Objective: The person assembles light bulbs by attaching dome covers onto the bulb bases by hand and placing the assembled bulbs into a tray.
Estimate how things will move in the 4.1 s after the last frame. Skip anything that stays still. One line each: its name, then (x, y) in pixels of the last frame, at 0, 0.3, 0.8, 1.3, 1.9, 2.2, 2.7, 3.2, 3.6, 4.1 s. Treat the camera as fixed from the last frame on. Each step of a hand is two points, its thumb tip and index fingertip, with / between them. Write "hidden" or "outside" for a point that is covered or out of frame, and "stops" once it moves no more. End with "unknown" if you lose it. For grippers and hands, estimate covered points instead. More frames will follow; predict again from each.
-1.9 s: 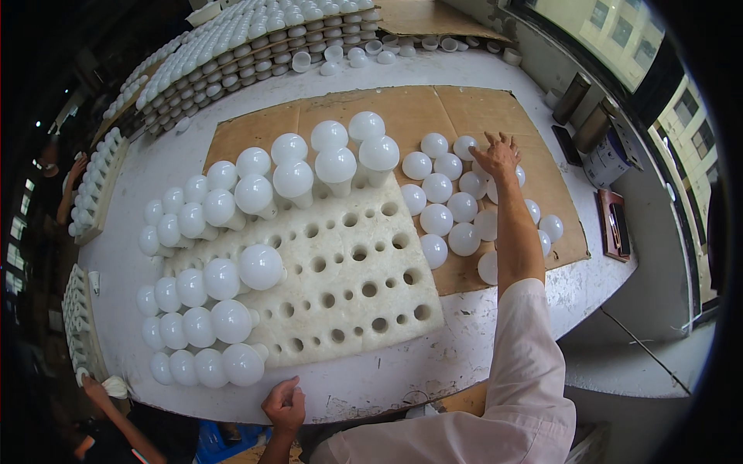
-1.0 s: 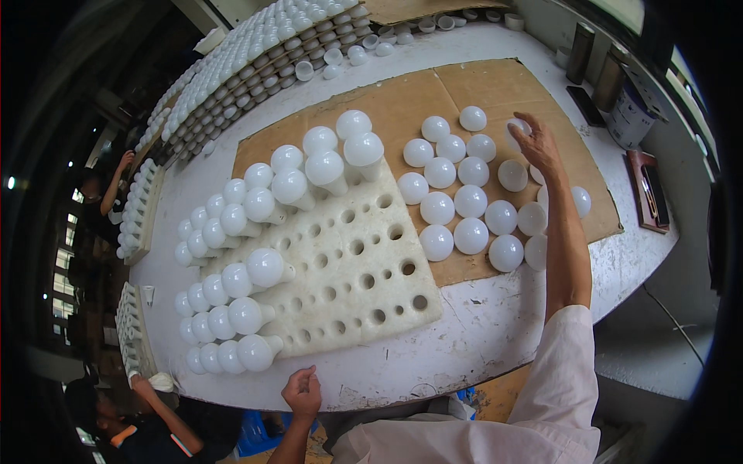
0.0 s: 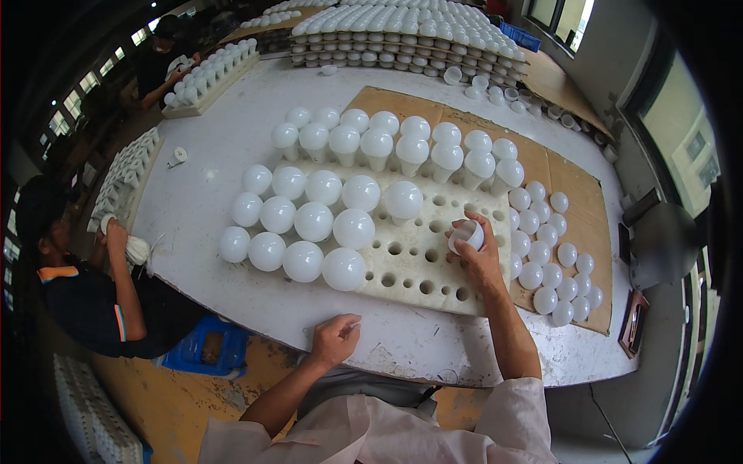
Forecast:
white dome cover: (467, 235) (461, 237) (470, 241) (469, 240) (478, 242) (470, 265) (397, 337) (391, 340) (385, 350) (383, 361)
white LED bulb base: (109, 223) (109, 223) (109, 223) (109, 223) (140, 266) (202, 317) (334, 338) (338, 342) (342, 349) (347, 357)
left hand: (356, 328)/(356, 319) (355, 326)/(355, 319) (352, 330)/(353, 323) (240, 238)/(235, 209) (219, 258)/(215, 251) (281, 344)/(276, 317) (359, 368)/(365, 342) (360, 373)/(366, 345) (363, 378)/(359, 354) (367, 382)/(367, 360)
right hand: (454, 244)/(464, 217) (449, 251)/(461, 213) (459, 250)/(474, 215) (461, 248)/(475, 215) (475, 247)/(487, 215) (458, 282)/(482, 237) (388, 367)/(393, 317) (382, 368)/(385, 321) (376, 380)/(372, 328) (369, 379)/(360, 335)

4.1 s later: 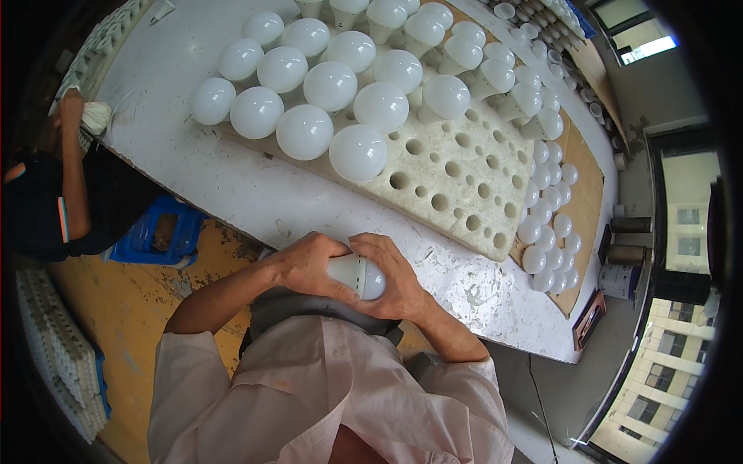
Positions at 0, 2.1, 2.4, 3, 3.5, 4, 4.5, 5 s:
white dome cover: (371, 278) (485, 162) (432, 131) stops
white LED bulb base: (346, 273) (447, 160) (418, 147) hidden hidden hidden hidden hidden
white dome cover: (529, 230) (529, 230) (529, 230) (530, 231) (531, 231) (547, 247) (464, 265) (425, 267)
white LED bulb base: hidden (224, 26) (224, 26) (167, 73) (146, 106) (245, 230) (392, 261) (377, 261)
left hand: (349, 301)/(349, 271) (278, 227)/(290, 222) (177, 134)/(178, 118) (186, 62)/(161, 91) (154, 112)/(159, 107) (263, 263)/(266, 215) (388, 299)/(401, 257) (371, 297)/(382, 254)
right hand: (349, 296)/(353, 241) (447, 192)/(503, 153) (434, 170)/(465, 122) (521, 221)/(539, 208) (518, 241)/(541, 224) (552, 261)/(559, 236) (448, 290)/(469, 237) (402, 300)/(420, 237)

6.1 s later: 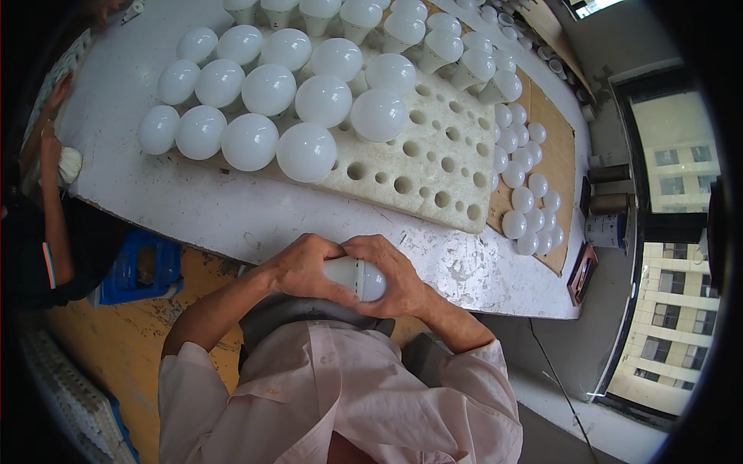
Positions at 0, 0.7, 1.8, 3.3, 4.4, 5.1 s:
white dome cover: (370, 281) (384, 273) (391, 229) (439, 97) stops
white LED bulb base: (342, 275) (353, 267) (366, 230) (407, 123) hidden hidden
white dome cover: (506, 170) (506, 170) (506, 170) (495, 182) (492, 160) (487, 161)
left hand: (351, 305)/(345, 269) (363, 305)/(348, 273) (342, 230)/(365, 206) (331, 239)/(335, 218) (340, 239)/(342, 223) (340, 236)/(340, 221)
right hand: (351, 297)/(349, 249) (356, 294)/(377, 244) (384, 236)/(395, 200) (475, 193)/(494, 169) (487, 161)/(505, 143) (480, 163)/(501, 143)

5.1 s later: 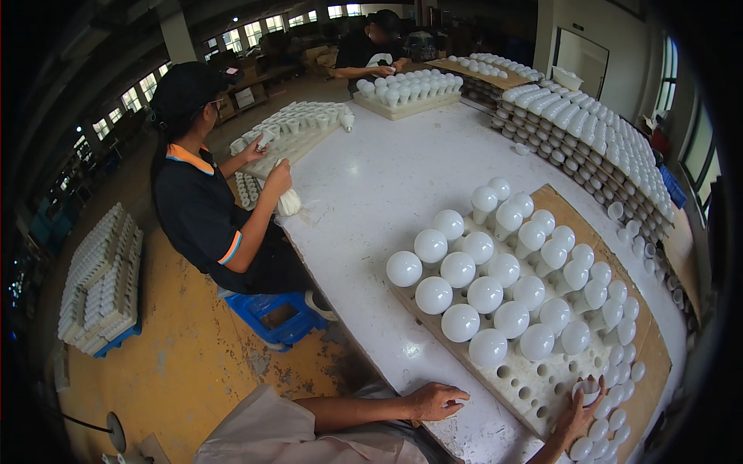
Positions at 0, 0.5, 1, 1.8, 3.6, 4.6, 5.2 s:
right hand: (581, 392)/(603, 378) (581, 392)/(603, 378) (582, 391)/(602, 379) (581, 393)/(602, 379) (583, 392)/(601, 380) (581, 386)/(588, 390) (579, 388)/(595, 383)

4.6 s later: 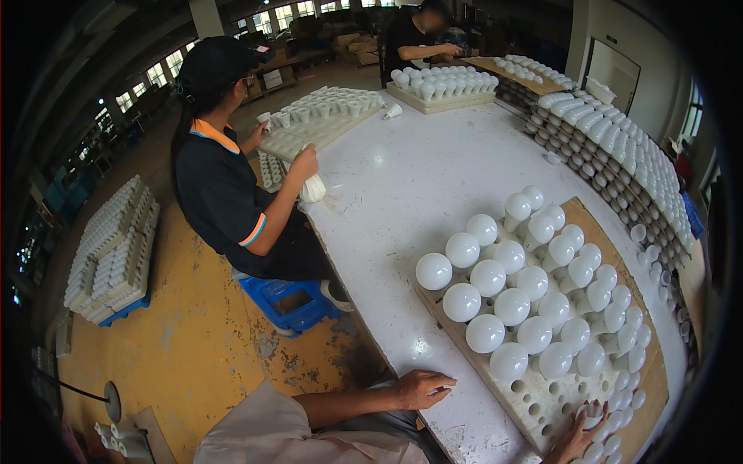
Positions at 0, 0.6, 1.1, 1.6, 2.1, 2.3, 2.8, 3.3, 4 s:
right hand: (586, 408)/(592, 413) (584, 410)/(599, 406) (581, 412)/(608, 404) (586, 406)/(592, 408) (585, 409)/(602, 402) (587, 413)/(607, 404) (594, 396)/(616, 384) (593, 390)/(615, 376) (588, 391)/(610, 375)

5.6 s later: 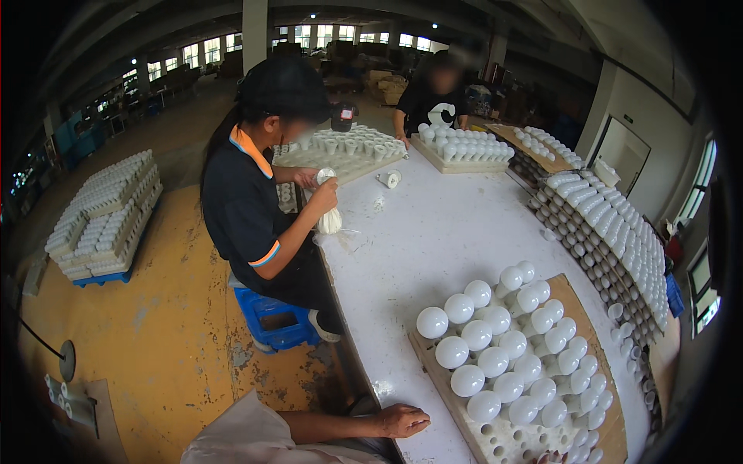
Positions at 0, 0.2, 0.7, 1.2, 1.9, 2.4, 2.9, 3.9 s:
white dome cover: hidden hidden outside (545, 463) (549, 463) outside (552, 463) outside
white LED bulb base: (325, 176) (325, 176) (325, 176) (325, 176) (325, 176) (325, 176) (345, 242) (406, 419)
left hand: (426, 424)/(427, 420) (425, 425)/(425, 421) (423, 427)/(423, 423) (418, 418)/(419, 414) (368, 302)/(368, 291) (419, 284)/(442, 270) (473, 294)/(464, 280) (410, 435)/(425, 418)
right hand: (541, 429)/(560, 417) (543, 437)/(560, 427) outside/(541, 463) outside (546, 459)/(563, 453) (543, 458)/(563, 453) (545, 458)/(541, 459) outside

